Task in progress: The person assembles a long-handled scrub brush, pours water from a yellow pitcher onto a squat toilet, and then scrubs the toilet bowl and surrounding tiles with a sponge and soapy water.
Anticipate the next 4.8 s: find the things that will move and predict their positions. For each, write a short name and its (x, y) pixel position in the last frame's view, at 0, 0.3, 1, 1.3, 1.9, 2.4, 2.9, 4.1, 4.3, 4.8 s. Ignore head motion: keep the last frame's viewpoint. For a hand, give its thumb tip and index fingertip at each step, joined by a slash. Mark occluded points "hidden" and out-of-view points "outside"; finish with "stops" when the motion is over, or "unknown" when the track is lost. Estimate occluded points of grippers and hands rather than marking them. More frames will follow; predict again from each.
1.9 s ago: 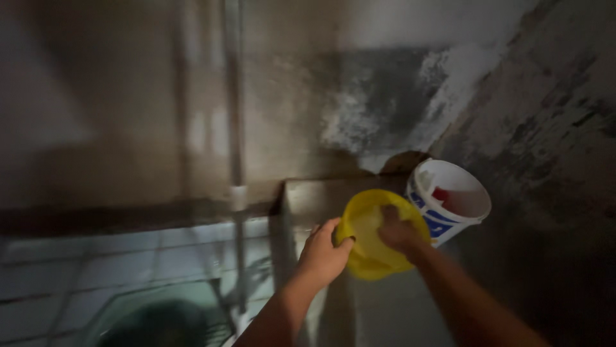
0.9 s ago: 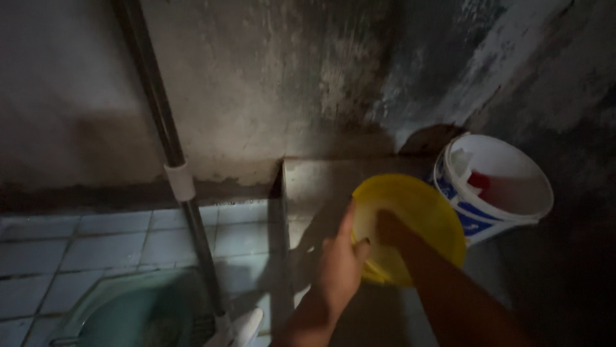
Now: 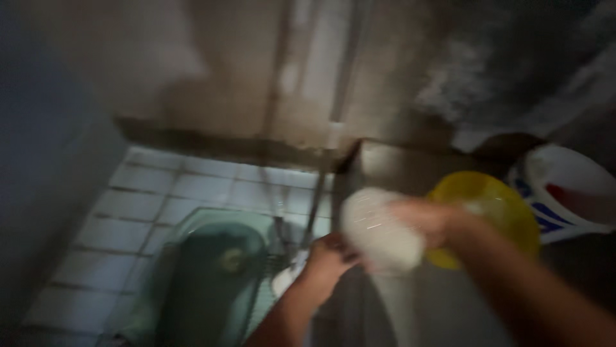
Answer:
soapy white sponge: (381, 231) (196, 271) (124, 332) (161, 260) (158, 291) (170, 258) (182, 241) (180, 248) (149, 342) (160, 292)
left hand: (342, 239)/(353, 237) (195, 292)/(203, 281) (122, 295)/(128, 278) (139, 288)/(142, 266) (140, 289)/(146, 265) (140, 285)/(145, 263) (140, 288)/(145, 264) (133, 291)/(139, 267) stops
right hand: (370, 230)/(357, 229) (193, 264)/(209, 251) (137, 329)/(121, 304) (159, 269)/(164, 249) (158, 290)/(153, 280) (175, 254)/(167, 245) (186, 246)/(180, 227) (185, 253)/(178, 234) (157, 335)/(165, 313) (166, 292)/(171, 280)

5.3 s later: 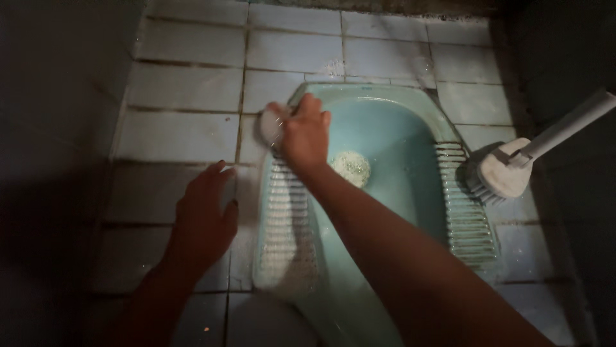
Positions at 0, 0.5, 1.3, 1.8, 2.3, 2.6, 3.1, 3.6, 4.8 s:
soapy white sponge: (273, 127) (363, 115) (278, 149) (260, 200) (263, 197) (285, 300) outside outside (415, 316)
left hand: (232, 207)/(227, 171) (252, 186)/(253, 149) (255, 184)/(254, 149) (229, 202)/(233, 165) (215, 240)/(222, 197) (223, 254)/(225, 212) (268, 289)/(270, 249) (292, 326)/(298, 286) outside/(336, 318)
right hand: (283, 130)/(278, 111) (370, 123)/(370, 106) (290, 153)/(289, 141) (271, 210)/(271, 188) (278, 204)/(254, 179) (284, 295)/(287, 283) outside/(318, 345) (370, 345)/(373, 336) (418, 324)/(414, 294)

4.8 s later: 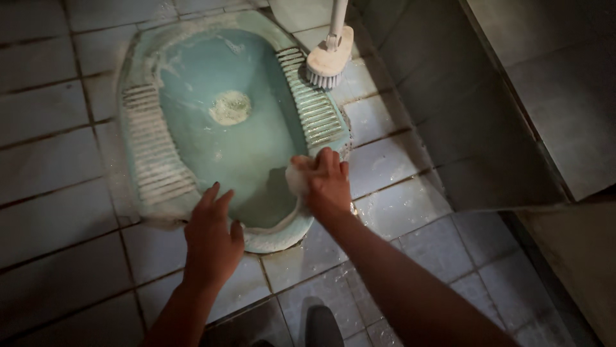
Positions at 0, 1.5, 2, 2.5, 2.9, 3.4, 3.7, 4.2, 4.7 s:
soapy white sponge: (300, 178) (308, 195) (327, 133) (334, 120) outside outside outside outside outside
long-handled scrub brush: (337, 24) (337, 24) (337, 24) (337, 24) (337, 24) outside outside outside outside
left hand: (236, 226)/(228, 193) (258, 178)/(253, 141) (278, 115)/(276, 83) outside outside outside outside outside outside
right hand: (305, 185)/(295, 161) (308, 194)/(310, 173) (322, 138)/(316, 116) (332, 123)/(340, 108) outside outside outside outside outside

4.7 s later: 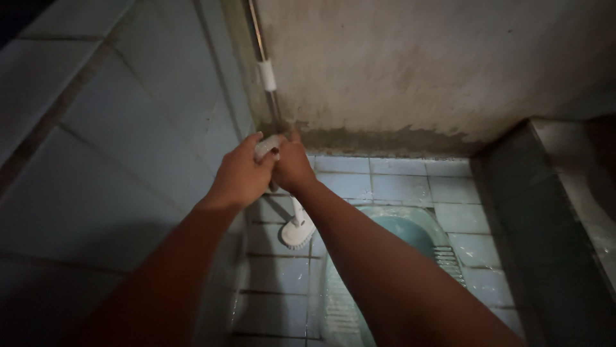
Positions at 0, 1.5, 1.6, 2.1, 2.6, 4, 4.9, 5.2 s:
soapy white sponge: (268, 147) (427, 281) (428, 306) (427, 281) (421, 288) (424, 279) (428, 282) (393, 220)
long-handled scrub brush: (276, 120) (291, 203) stops
left hand: (273, 152)/(257, 135) (412, 304)/(403, 282) (413, 303)/(404, 282) (411, 302)/(406, 280) (405, 305)/(406, 282) (405, 302)/(406, 277) (389, 270)/(394, 249) (376, 264)/(382, 244)
right hand: (264, 156)/(262, 152) (429, 283)/(424, 267) (425, 310)/(428, 295) (424, 284)/(423, 269) (417, 292)/(419, 284) (419, 283)/(422, 270) (426, 286)/(422, 269) (397, 222)/(398, 207)

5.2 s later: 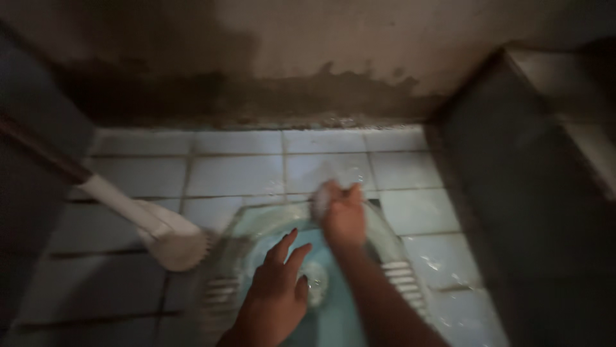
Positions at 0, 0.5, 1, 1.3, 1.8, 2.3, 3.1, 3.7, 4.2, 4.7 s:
soapy white sponge: (325, 200) (331, 205) (332, 202) (254, 203) (393, 322) (400, 343) outside outside outside outside
left hand: (301, 282)/(308, 245) (248, 269)/(252, 237) (243, 269)/(252, 227) (256, 268)/(256, 211) (310, 279)/(308, 224) (333, 306)/(333, 259) outside/(324, 330) outside outside outside
right hand: (332, 202)/(331, 180) (332, 194)/(327, 191) (339, 206)/(341, 188) (267, 213)/(261, 197) (387, 312)/(380, 299) (393, 344)/(392, 345) outside outside/(292, 339) outside outside

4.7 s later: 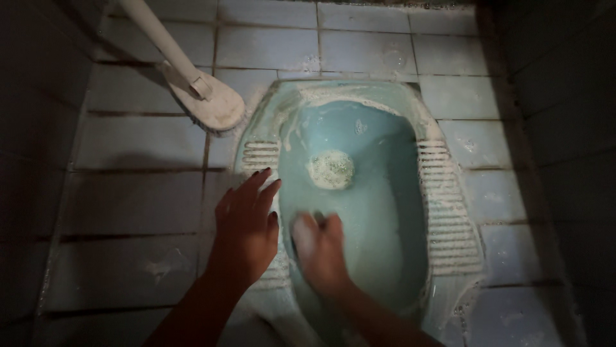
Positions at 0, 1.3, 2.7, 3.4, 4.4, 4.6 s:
soapy white sponge: (306, 238) (316, 226) (307, 265) (341, 294) (333, 303) (313, 288)
left hand: (274, 221)/(277, 184) (272, 285)/(256, 192) (283, 315)/(265, 205) (286, 313)/(264, 203) (279, 302)/(251, 213) (280, 298)/(247, 216)
right hand: (301, 229)/(303, 234) (317, 228)/(322, 212) (304, 273)/(310, 249) (343, 309)/(341, 288) (322, 314)/(320, 287) (310, 289)/(320, 272)

